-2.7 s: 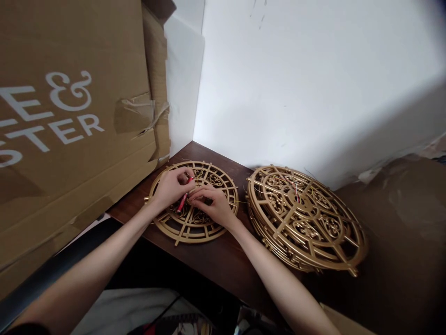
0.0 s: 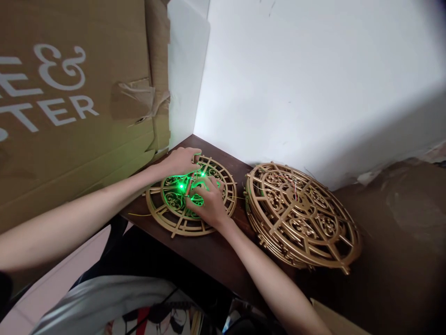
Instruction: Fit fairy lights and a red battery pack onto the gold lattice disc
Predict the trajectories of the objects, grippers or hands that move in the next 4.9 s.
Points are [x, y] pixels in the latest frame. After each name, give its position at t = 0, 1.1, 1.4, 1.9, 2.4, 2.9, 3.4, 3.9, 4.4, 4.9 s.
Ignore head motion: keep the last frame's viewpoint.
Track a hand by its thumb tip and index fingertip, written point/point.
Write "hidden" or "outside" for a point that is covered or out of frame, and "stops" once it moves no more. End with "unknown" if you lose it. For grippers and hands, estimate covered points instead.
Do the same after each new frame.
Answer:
red battery: [189, 186] [186, 194] [188, 186] [181, 172] [188, 179] [185, 177] [184, 175] [185, 178] [180, 181] [178, 183]
thin fairy light wire leads: [192, 184] [191, 188] [193, 186] [196, 183] [197, 183] [204, 178] [213, 178] [205, 178] [200, 179] [197, 180]
left hand: [197, 168]/[195, 165] [193, 178]/[190, 175] [195, 170]/[193, 165] [192, 172]/[192, 172] [196, 187]/[201, 178] [198, 182]/[198, 174] [197, 180]/[196, 175] [204, 178]/[201, 176] [198, 176]/[195, 176] [194, 177]/[191, 178]
right hand: [187, 198]/[190, 198] [190, 204]/[190, 205] [197, 199]/[200, 200] [200, 190]/[197, 189] [197, 188]/[197, 190] [209, 179]/[205, 181] [219, 180]/[215, 178] [209, 183]/[206, 183] [204, 183]/[202, 186] [201, 185]/[199, 189]

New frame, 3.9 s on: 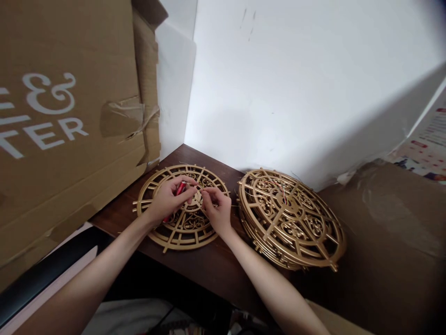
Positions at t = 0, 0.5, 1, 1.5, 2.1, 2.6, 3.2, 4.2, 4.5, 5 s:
red battery: [179, 191] [174, 194] [172, 196] [174, 198] [177, 199] stops
left hand: [198, 189]/[195, 187] [192, 188]/[189, 187] [188, 189]/[185, 189] [191, 192]/[188, 193] [194, 196]/[191, 198] stops
right hand: [203, 194]/[200, 194] [199, 194]/[196, 196] stops

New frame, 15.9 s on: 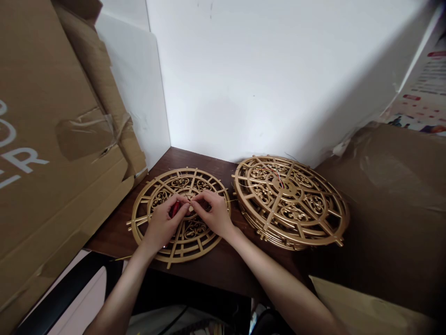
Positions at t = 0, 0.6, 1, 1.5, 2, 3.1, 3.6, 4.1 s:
left hand: [190, 206]/[190, 207] [190, 206]/[190, 207] [190, 206]/[189, 208] [190, 206]/[189, 207] [190, 206]/[189, 208] [191, 206]/[190, 207] [190, 205]/[188, 207] [182, 201]/[178, 193]

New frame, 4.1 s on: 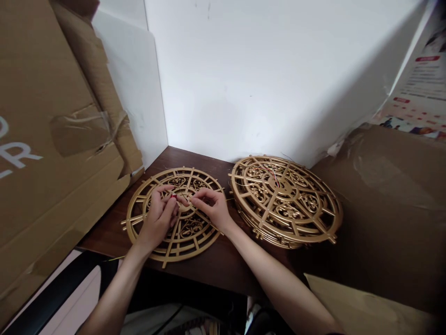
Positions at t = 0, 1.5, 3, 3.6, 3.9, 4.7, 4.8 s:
red battery: [173, 199] [183, 204] [170, 219] [176, 202] [176, 204] stops
thin fairy light wire leads: [187, 198] [189, 197] [177, 208] [180, 200] stops
left hand: [178, 199]/[175, 191] [187, 206]/[187, 198] [175, 191]/[168, 191] [181, 178]/[172, 180] [179, 180]/[170, 181] [178, 183]/[168, 184] [178, 184]/[168, 184]
right hand: [190, 199]/[192, 203] [191, 197]/[192, 201] [181, 216]/[182, 218] [179, 214]/[183, 216] [179, 216]/[183, 218] [176, 219]/[183, 220] [177, 219]/[183, 220]

